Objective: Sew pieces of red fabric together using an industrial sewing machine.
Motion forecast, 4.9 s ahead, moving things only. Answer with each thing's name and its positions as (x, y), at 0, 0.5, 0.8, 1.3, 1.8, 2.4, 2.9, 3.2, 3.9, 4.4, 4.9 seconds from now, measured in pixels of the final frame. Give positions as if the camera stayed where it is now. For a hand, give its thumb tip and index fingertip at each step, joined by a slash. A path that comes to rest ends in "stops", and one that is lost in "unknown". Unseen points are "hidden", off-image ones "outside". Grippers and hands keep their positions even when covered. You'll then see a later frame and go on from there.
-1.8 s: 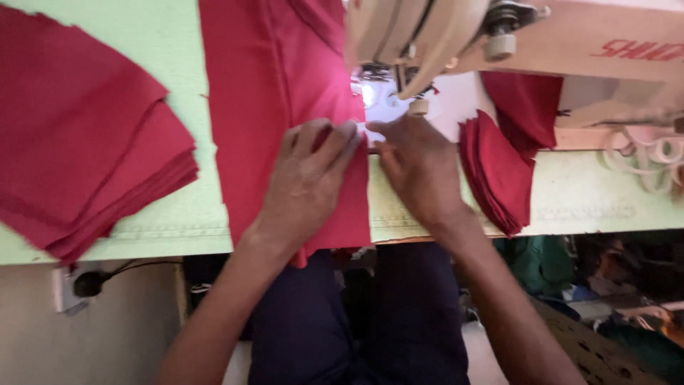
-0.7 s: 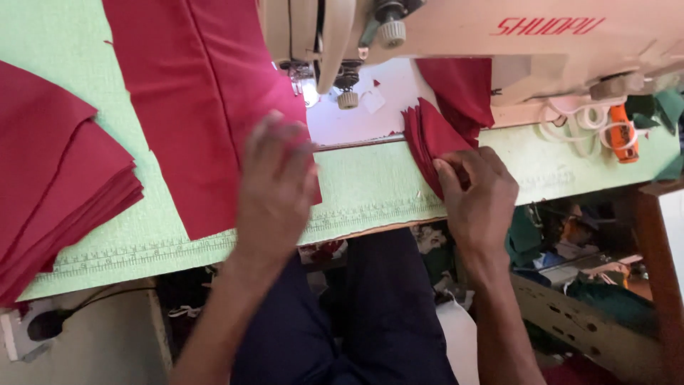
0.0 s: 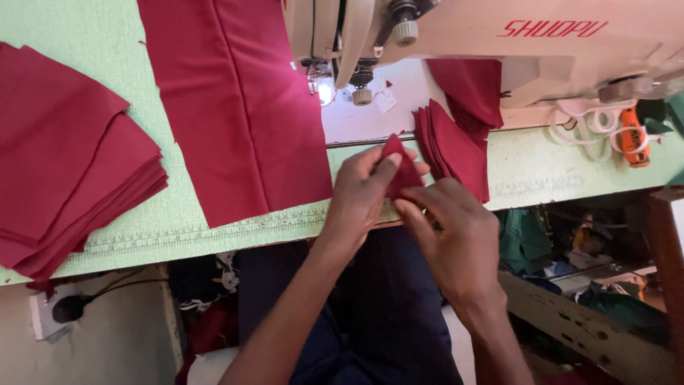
long red fabric panel: (235, 102) (235, 102) (222, 97) (225, 95) (220, 102) (218, 88) (221, 73) (211, 46) (203, 62) (198, 33) (203, 46)
long red fabric panel: (48, 134) (48, 134) (48, 134) (48, 134) (48, 134) (48, 134) (48, 134) (48, 134) (48, 134) (48, 134) outside
small red fabric triangle: (400, 169) (305, 168) (310, 155) (312, 154) (309, 163) (308, 152) (288, 120) (280, 93) (275, 96) (267, 62) (265, 80)
left hand: (408, 160)/(420, 158) (307, 133)/(313, 124) (312, 103)/(312, 102) (314, 112)/(308, 98) (318, 152)/(315, 126) (317, 139)/(313, 112) (300, 160)/(310, 146) (292, 135)/(300, 130) (290, 141)/(299, 135) (246, 104)/(259, 92) (84, 122)/(86, 129)
right hand: (400, 196)/(411, 185) (321, 194)/(318, 193) (332, 166)/(331, 176) (332, 170)/(336, 174) (330, 125)/(318, 113) (331, 110)/(321, 102) (334, 148)/(316, 129) (380, 139)/(367, 125) (533, 128)/(531, 130) (332, 173)/(339, 177) (328, 170)/(335, 176)

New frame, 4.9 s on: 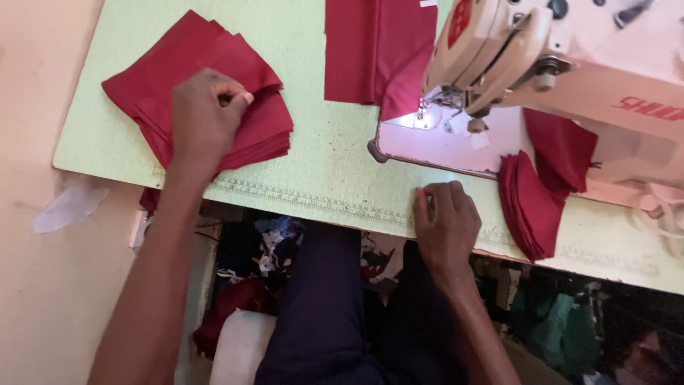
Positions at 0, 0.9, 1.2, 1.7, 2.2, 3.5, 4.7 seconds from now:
long red fabric panel: (190, 86) (315, 252) (346, 234) (348, 211) (354, 218) (366, 201) (368, 204)
small red fabric triangle: hidden hidden hidden (518, 196) (538, 202) (479, 240) (413, 172)
left hand: (248, 91)/(248, 97) (319, 138)/(333, 139) (384, 132)/(376, 126) (391, 176)/(390, 145) (417, 189)/(413, 160) (484, 244)/(484, 225) (416, 139)/(416, 142)
right hand: (420, 187)/(425, 194) (342, 294)/(350, 279) (364, 310)/(362, 298) (500, 203)/(516, 198) (526, 197)/(526, 194) (486, 232)/(484, 227) (416, 198)/(416, 194)

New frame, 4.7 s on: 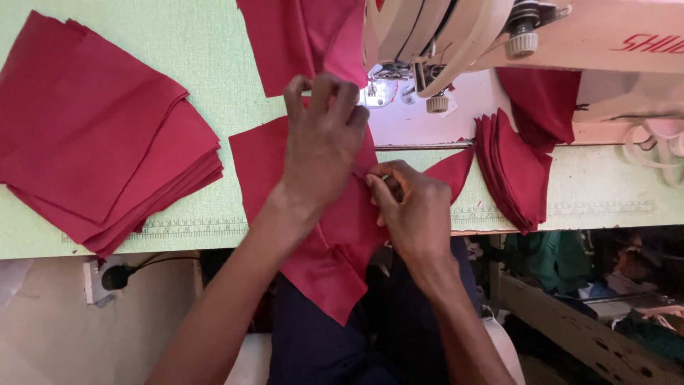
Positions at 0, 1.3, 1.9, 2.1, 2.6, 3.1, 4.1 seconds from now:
long red fabric panel: (310, 209) (300, 198) (301, 196) (302, 173) (293, 143) (302, 136) (295, 125)
small red fabric triangle: (358, 155) (350, 135) (354, 144) (350, 100) (332, 39) (338, 27) (338, 27)
left hand: (356, 111)/(356, 115) (371, 150)/(367, 120) (371, 161)/(367, 123) (362, 157)/(362, 134) (350, 109)/(353, 101) (339, 88)/(347, 36) (364, 158)/(367, 129)
right hand: (371, 180)/(370, 175) (625, 163)/(615, 164) (613, 144)/(624, 143) (437, 213)/(434, 192) (356, 237)/(348, 217) (453, 139)/(450, 129) (453, 120)/(454, 124)

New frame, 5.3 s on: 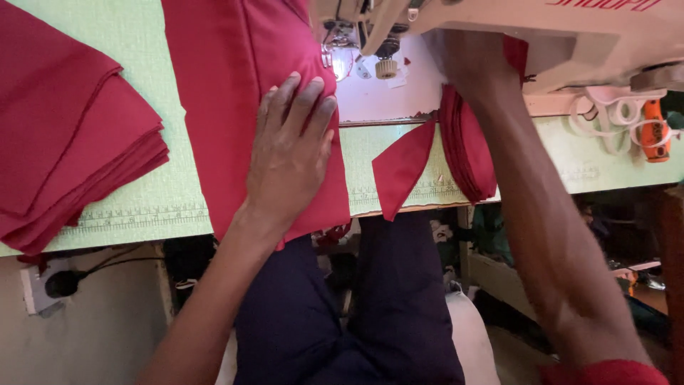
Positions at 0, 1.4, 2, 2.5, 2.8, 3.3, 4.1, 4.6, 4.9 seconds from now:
long red fabric panel: (262, 112) (270, 110) (275, 121) (276, 117) (276, 118) (276, 121) (266, 116) (254, 110) (266, 90)
small red fabric triangle: (402, 168) (402, 168) (402, 168) (402, 168) (402, 168) (402, 168) (402, 168) (402, 168) (422, 175)
small white label: hidden (361, 137) (342, 108) (337, 107) (337, 109) (337, 111) (339, 106) (320, 79) (333, 40)
left hand: (327, 129)/(329, 97) (356, 136)/(356, 133) (340, 142)/(343, 108) (335, 140)/(339, 108) (335, 140)/(336, 110) (338, 144)/(341, 116) (333, 147)/(338, 118) (316, 109)/(325, 92) (317, 99)/(318, 70)
right hand: (436, 38)/(444, 56) (373, 144)/(371, 137) (354, 106)/(358, 122) (355, 102)/(359, 111) (360, 104)/(359, 117) (354, 112)/(353, 103) (359, 120)/(346, 111) (345, 159)/(337, 132) (374, 209)/(384, 196)

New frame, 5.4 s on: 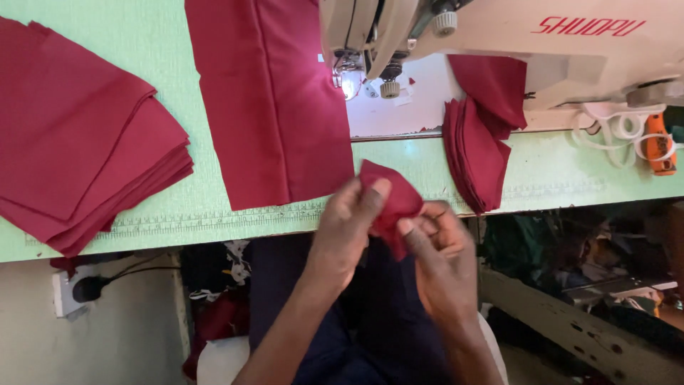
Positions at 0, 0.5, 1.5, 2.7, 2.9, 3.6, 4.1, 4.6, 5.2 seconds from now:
long red fabric panel: (273, 96) (273, 96) (264, 86) (249, 67) (247, 56) (235, 38) (230, 52) (220, 16) (224, 24)
long red fabric panel: (62, 115) (62, 115) (62, 115) (62, 115) (62, 115) (62, 115) (62, 115) (62, 115) (19, 117)
small red fabric triangle: (391, 203) (331, 157) (325, 127) (320, 122) (314, 104) (292, 57) (298, 88) (293, 51) (292, 68)
left hand: (378, 184)/(396, 187) (339, 126)/(340, 123) (332, 104)/(330, 100) (336, 128)/(330, 96) (334, 140)/(334, 120) (313, 108)/(322, 93) (308, 134)/(323, 127) (275, 104)/(290, 90) (127, 128)/(118, 124)
right hand: (403, 220)/(408, 208) (345, 182)/(349, 181) (350, 164)/(355, 162) (355, 109)/(340, 84) (358, 128)/(346, 109) (575, 125)/(585, 117) (555, 140)/(567, 128) (358, 171)/(354, 163) (345, 165)/(343, 162)

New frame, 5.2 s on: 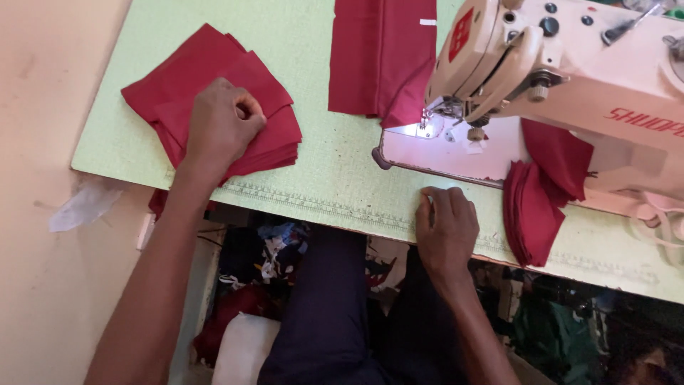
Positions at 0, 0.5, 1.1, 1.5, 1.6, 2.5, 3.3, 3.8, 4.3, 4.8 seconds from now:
long red fabric panel: (203, 94) (203, 100) (206, 104) (325, 156) (344, 172) (368, 231) (379, 211) stops
small red fabric triangle: hidden hidden hidden hidden hidden (542, 228) (487, 217) (418, 179) (420, 164) (420, 172)
left hand: (260, 122)/(257, 117) (253, 117)/(248, 118) (258, 122)/(249, 119) (365, 186)/(363, 177) (367, 198)/(384, 170) (417, 202)/(418, 165) (489, 216)/(491, 208) (430, 156)/(431, 154) (426, 137)/(431, 113) (431, 150)/(429, 144)
right hand: (426, 196)/(425, 192) (425, 197)/(425, 193) (423, 199)/(423, 195) (363, 192)/(375, 163) (379, 193)/(382, 176) (493, 278)/(492, 288) (501, 229)/(505, 219) (428, 211)/(438, 203) (431, 191)/(431, 187) (430, 189)/(429, 181)

